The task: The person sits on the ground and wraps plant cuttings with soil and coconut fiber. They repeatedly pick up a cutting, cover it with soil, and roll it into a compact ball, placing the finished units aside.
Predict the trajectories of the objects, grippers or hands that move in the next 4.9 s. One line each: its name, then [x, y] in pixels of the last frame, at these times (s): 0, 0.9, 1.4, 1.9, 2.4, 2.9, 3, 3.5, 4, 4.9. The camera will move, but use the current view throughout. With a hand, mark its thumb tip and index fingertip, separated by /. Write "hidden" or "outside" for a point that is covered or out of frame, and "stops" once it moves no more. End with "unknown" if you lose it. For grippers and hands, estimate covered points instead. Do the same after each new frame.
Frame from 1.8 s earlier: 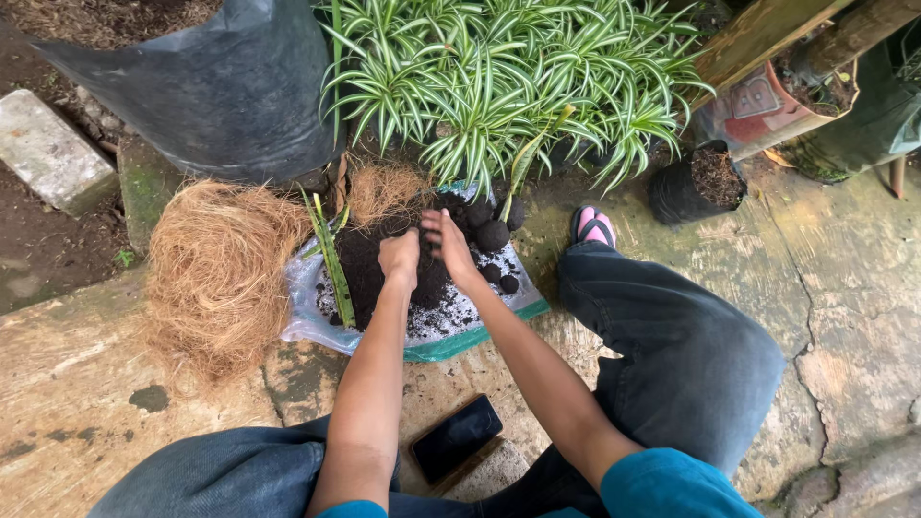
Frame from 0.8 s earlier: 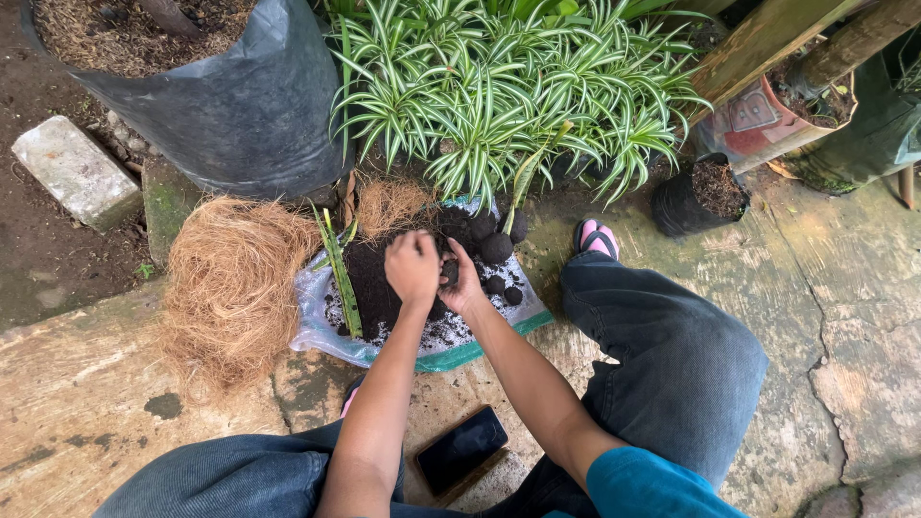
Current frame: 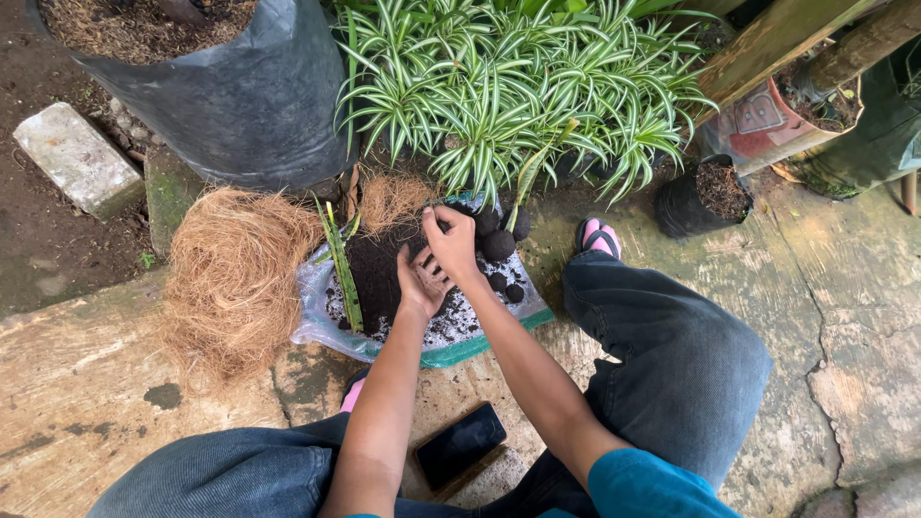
dark soil ball: [440, 266] [426, 267] [444, 256] [453, 269] hidden hidden hidden [401, 255] [413, 255] [434, 254]
left hand: [403, 248]/[438, 243] [427, 241]/[427, 253] [437, 228]/[437, 238] [447, 222]/[444, 236] [404, 232]/[419, 242] [388, 240]/[418, 235] [382, 237]/[415, 227] [394, 224]/[400, 240] [419, 224]/[427, 246] [407, 238]/[422, 242]
right hand: [428, 210]/[431, 230] [445, 235]/[439, 251] [450, 249]/[413, 260] [464, 237]/[445, 243] [446, 234]/[456, 249] [414, 212]/[418, 230] [407, 211]/[411, 228] [442, 191]/[426, 218] [439, 230]/[410, 235] [441, 246]/[438, 236]

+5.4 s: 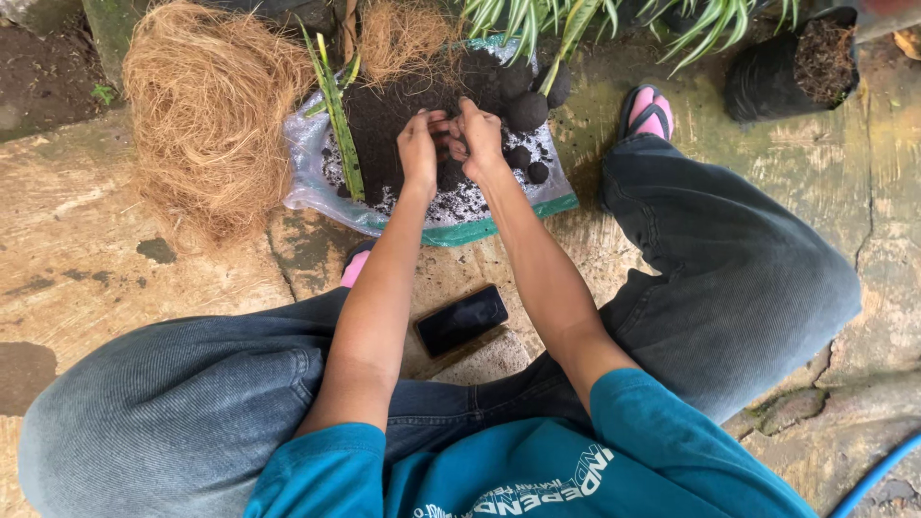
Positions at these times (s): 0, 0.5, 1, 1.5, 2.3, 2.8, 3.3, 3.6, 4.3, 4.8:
dark soil ball: [446, 135] [437, 140] [427, 145] [435, 139] [448, 130] [417, 135] [442, 141] [457, 144] [431, 126] [413, 134]
left hand: [422, 115]/[443, 119] [420, 113]/[446, 120] [418, 114]/[424, 129] [467, 120]/[462, 106] [428, 101]/[454, 108] [415, 96]/[414, 119] [464, 96]/[464, 122] [401, 73]/[432, 87] [385, 99]/[438, 97] [414, 98]/[409, 119]
right hand: [463, 96]/[468, 125] [458, 88]/[445, 120] [486, 89]/[454, 104] [473, 105]/[443, 105] [466, 85]/[451, 112] [487, 63]/[451, 76] [471, 107]/[443, 106] [460, 98]/[457, 124] [438, 73]/[421, 101] [485, 64]/[449, 91]

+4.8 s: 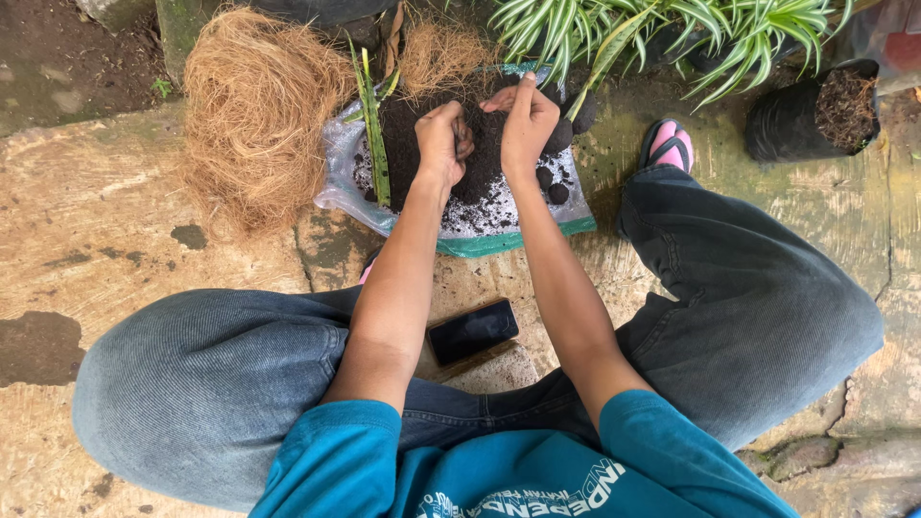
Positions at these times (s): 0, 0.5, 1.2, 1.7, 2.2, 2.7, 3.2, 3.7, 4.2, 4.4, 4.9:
dark soil ball: [455, 140] [491, 144] [461, 148] [478, 143] [493, 139] hidden hidden hidden hidden hidden hidden
left hand: [460, 105]/[453, 124] [480, 74]/[495, 94] [439, 111]/[476, 119] [480, 106]/[485, 125] [475, 102]/[473, 100] [464, 108]/[488, 112] [489, 118]/[490, 142] [520, 124]/[518, 99] [490, 98]/[469, 77] [479, 104]/[461, 80] [441, 139]/[434, 127]
right hand: [533, 77]/[496, 101] [519, 113]/[494, 122] [480, 109]/[464, 125] [520, 119]/[490, 119] [500, 111]/[490, 119] [485, 109]/[474, 127] [551, 120]/[515, 118] [531, 110]/[494, 95] [500, 105]/[479, 106] [484, 122]/[465, 124] [460, 160]/[449, 165]

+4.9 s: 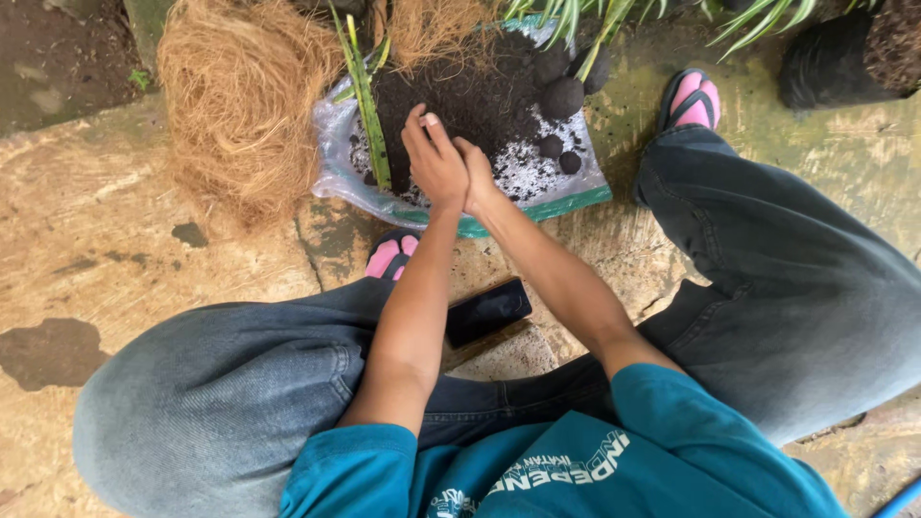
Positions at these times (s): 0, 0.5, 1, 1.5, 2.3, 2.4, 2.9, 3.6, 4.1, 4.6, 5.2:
dark soil ball: hidden [473, 147] hidden hidden [451, 115] [445, 109] [474, 69] [523, 73] [531, 55] [540, 35] [540, 51]
left hand: [430, 119]/[422, 106] [443, 110]/[443, 110] [459, 97]/[456, 102] [453, 106]/[469, 119] [405, 81]/[461, 81] [407, 61]/[450, 82] [465, 13]/[469, 45] outside outside outside outside
right hand: [453, 139]/[442, 145] [471, 119]/[482, 127] [476, 103]/[454, 118] [468, 116]/[453, 126] [503, 59]/[465, 83] [526, 48]/[479, 72] [545, 28]/[506, 32] [533, 9]/[519, 32] [553, 1]/[531, 62] outside outside

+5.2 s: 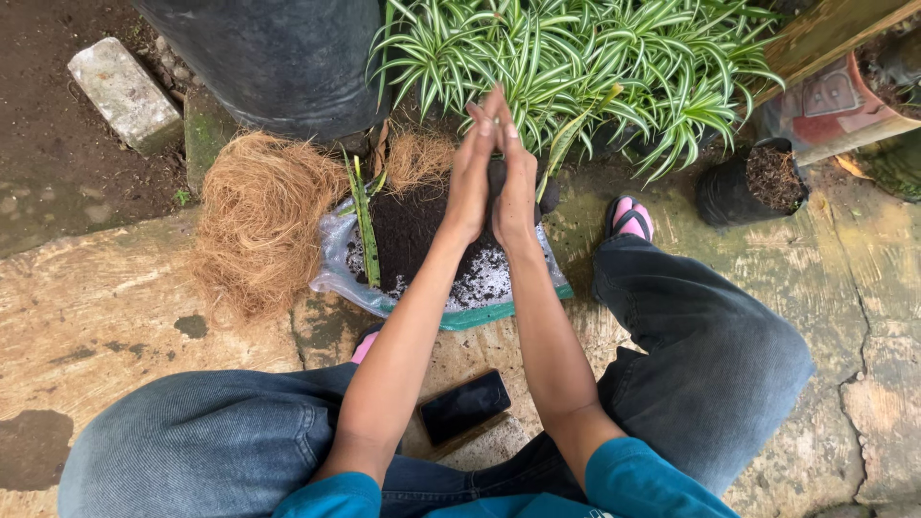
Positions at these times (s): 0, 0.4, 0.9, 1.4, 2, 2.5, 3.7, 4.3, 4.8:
dark soil ball: [495, 173] [487, 174] [478, 176] [470, 178] [475, 188] [478, 194] hidden hidden [494, 253]
left hand: [487, 128]/[496, 88] [493, 122]/[549, 140] [523, 160]/[540, 179] [459, 140]/[472, 170] [473, 136]/[476, 179] [427, 123]/[466, 155] outside unknown
right hand: [508, 132]/[489, 104] [494, 141]/[470, 147] [509, 169]/[494, 188] [529, 145]/[541, 104] [498, 162]/[466, 165] [488, 156]/[480, 183] unknown

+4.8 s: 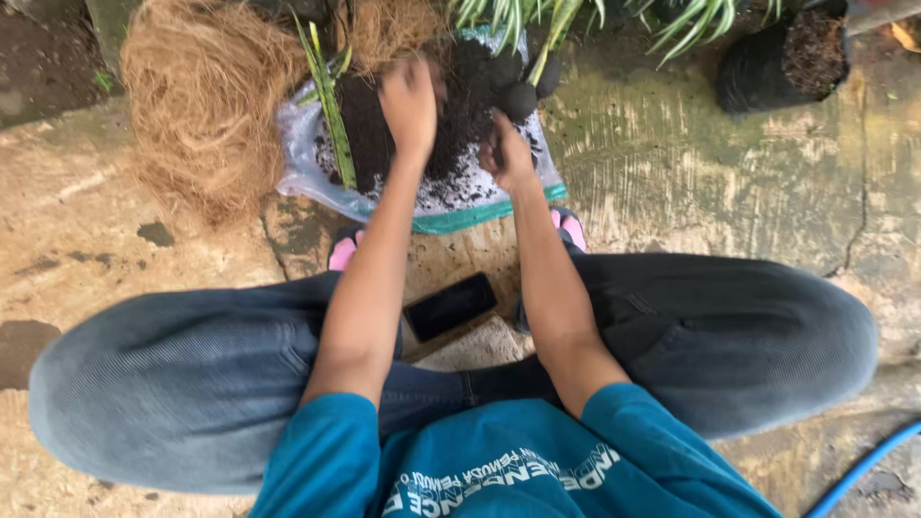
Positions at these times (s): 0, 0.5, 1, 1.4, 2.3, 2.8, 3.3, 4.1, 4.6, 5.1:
dark soil ball: [498, 155] [484, 149] [497, 152] [493, 165] [484, 177] hidden hidden [484, 173] [480, 169] [471, 40]
curved yellow-edged snake plant cutting: [330, 82] [330, 82] [330, 82] [330, 82] [332, 85] [277, 16] [366, 51] [412, 23] [424, 10] outside
left hand: [421, 57]/[434, 71] [419, 147]/[422, 159] [346, 166]/[320, 155] [348, 162]/[337, 151] [302, 111]/[303, 104] outside outside [409, 34]/[420, 27] [433, 31]/[431, 14] [442, 5]/outside
right hand: [490, 111]/[494, 144] [475, 151]/[483, 141] [480, 179]/[490, 151] [478, 178]/[488, 165] [480, 181]/[489, 169] [482, 165]/[496, 154] [426, 73]/[406, 78] [493, 107]/[492, 105] [467, 170]/[486, 158] [463, 48]/[486, 34]

